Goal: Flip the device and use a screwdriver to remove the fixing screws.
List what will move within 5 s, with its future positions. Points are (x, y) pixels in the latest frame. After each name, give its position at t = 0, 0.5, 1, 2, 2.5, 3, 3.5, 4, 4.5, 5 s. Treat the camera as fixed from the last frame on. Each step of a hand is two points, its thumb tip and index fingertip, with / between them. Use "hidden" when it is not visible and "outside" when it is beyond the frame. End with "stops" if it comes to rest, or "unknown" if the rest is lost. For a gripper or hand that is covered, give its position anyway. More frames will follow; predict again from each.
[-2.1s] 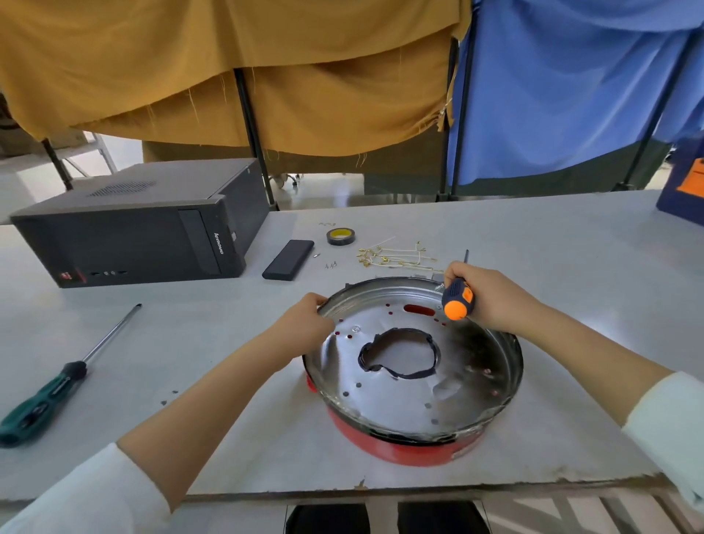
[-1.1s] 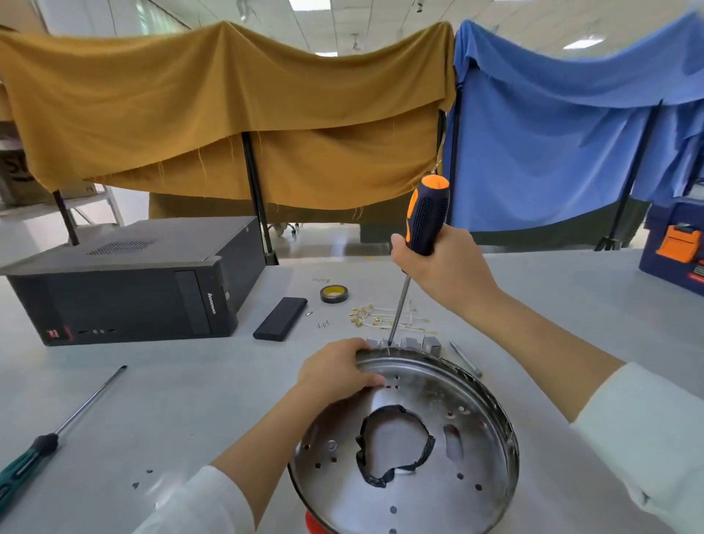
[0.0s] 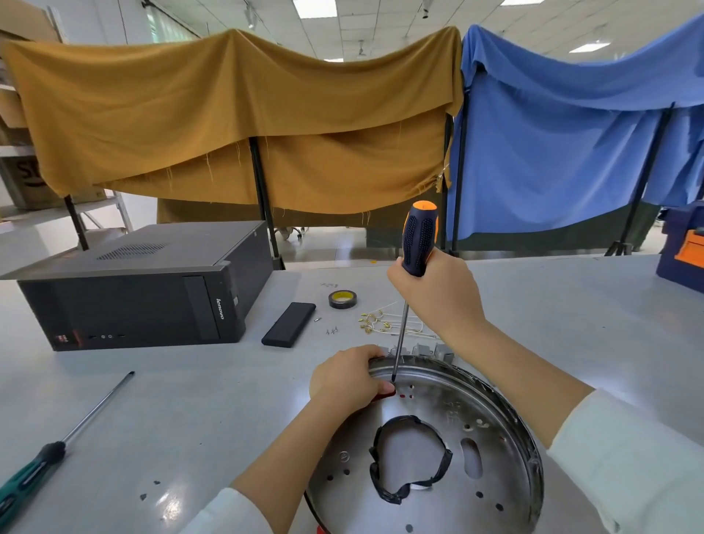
navy and orange screwdriver: (414, 273) (412, 266) (411, 271) (380, 266) (392, 272) (400, 270) (409, 270) (392, 273) (395, 269) (389, 269)
red plastic ring casing: (321, 530) (321, 531) (321, 532) (322, 530) (323, 533) outside outside outside outside hidden
right hand: (396, 263)/(413, 282) (396, 259)/(411, 276) (393, 262)/(406, 279) (368, 259)/(372, 261) (379, 265)/(384, 271) (388, 260)/(394, 270) (397, 261)/(408, 277) (380, 268)/(391, 270) (384, 262)/(393, 269) (375, 278)/(390, 272)

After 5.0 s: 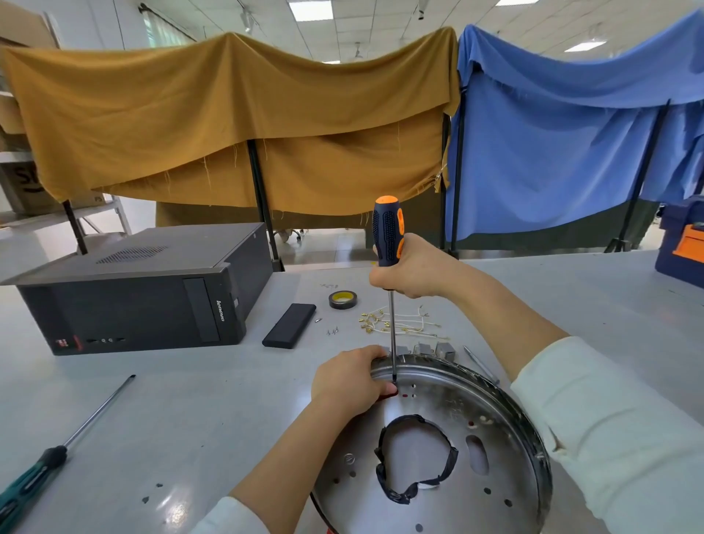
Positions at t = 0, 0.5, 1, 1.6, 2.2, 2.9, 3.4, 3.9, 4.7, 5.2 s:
navy and orange screwdriver: (389, 266) (401, 262) (398, 265) (396, 268) (397, 277) (399, 276) (394, 277) (392, 275) (396, 276) (388, 281)
right hand: (376, 276)/(390, 270) (373, 263)/(396, 262) (370, 236)/(380, 245) (364, 226)/(385, 237) (369, 247)/(383, 243) (367, 246)/(384, 242) (359, 242)/(380, 248) (360, 242)/(374, 246) (370, 255)/(380, 252) (357, 249)/(371, 254)

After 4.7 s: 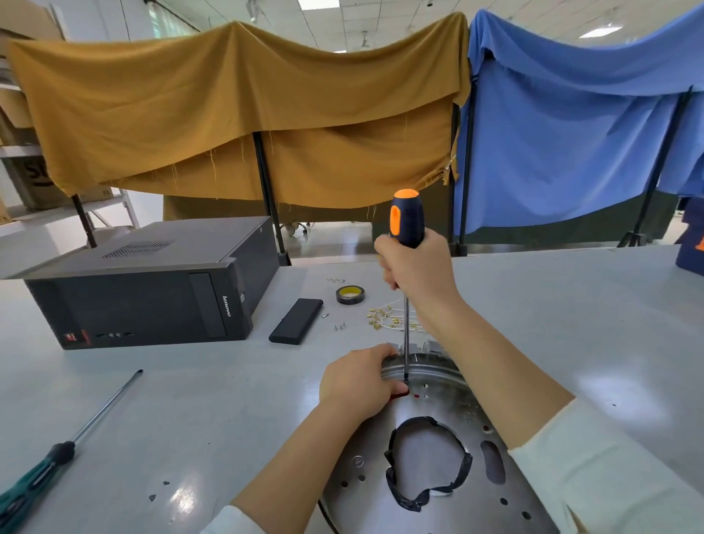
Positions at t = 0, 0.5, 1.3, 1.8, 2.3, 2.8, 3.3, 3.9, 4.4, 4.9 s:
right hand: (380, 251)/(390, 248) (366, 245)/(381, 250) (387, 232)/(402, 241) (385, 229)/(403, 230) (368, 240)/(384, 233) (406, 219)/(394, 225) (422, 223)/(394, 227) (414, 222)/(390, 228) (422, 224)/(396, 225) (421, 222)/(401, 228)

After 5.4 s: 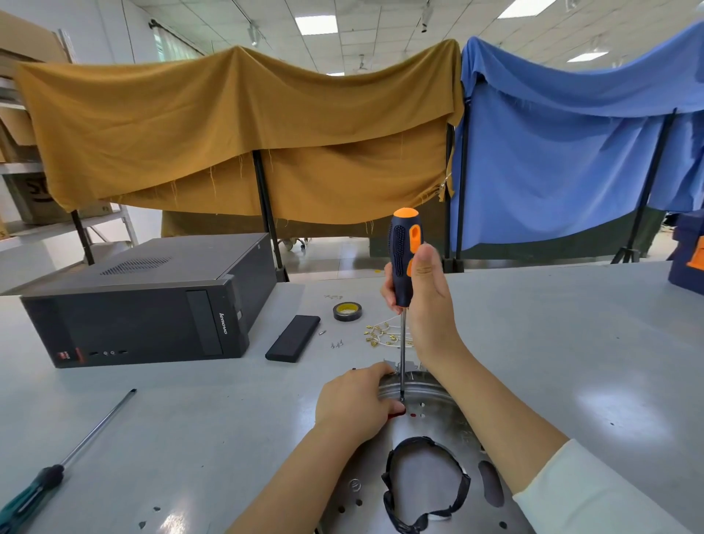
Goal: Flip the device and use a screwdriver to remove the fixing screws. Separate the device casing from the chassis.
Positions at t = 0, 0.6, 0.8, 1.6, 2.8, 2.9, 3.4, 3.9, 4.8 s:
navy and orange screwdriver: (404, 295) (405, 295) (402, 294) (410, 289) (405, 288) (408, 284) (457, 255) (517, 335) (506, 362)
small metal screw: hidden hidden hidden hidden (403, 391) (401, 389) (373, 335) (354, 339) (331, 343)
left hand: (403, 395)/(394, 365) (402, 394)/(395, 364) (403, 395)/(394, 364) (405, 392)/(389, 371) (405, 383)/(400, 381) (403, 380)/(398, 380) (370, 338)/(374, 344) (336, 359)/(332, 361) (321, 345)/(326, 347)
right hand: (416, 247)/(390, 252) (382, 267)/(404, 259) (410, 264)/(389, 260) (408, 264)/(399, 264) (406, 256)/(391, 255) (389, 259)/(393, 260) (457, 234)/(448, 237) (501, 328)/(507, 321) (512, 375)/(518, 356)

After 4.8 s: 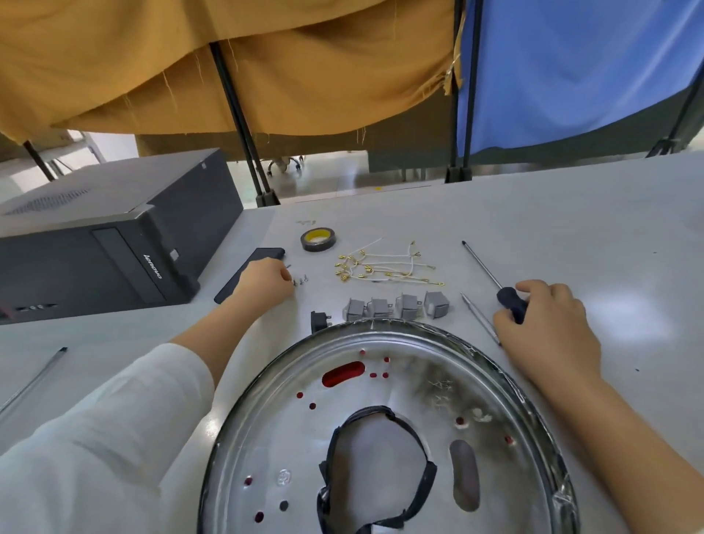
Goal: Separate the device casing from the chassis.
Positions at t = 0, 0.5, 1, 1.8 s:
round perforated metal chassis: (387, 468) (388, 478) (454, 438) (515, 494)
red plastic ring casing: outside outside outside (221, 457)
small metal screw: (294, 281) (282, 288) stops
left hand: (281, 284)/(288, 285) (281, 333)/(289, 328) (285, 384)/(297, 395) (170, 374)/(188, 355)
right hand: (511, 311)/(521, 287) (439, 317)/(453, 328) (531, 310)/(556, 345) (559, 357)/(583, 388)

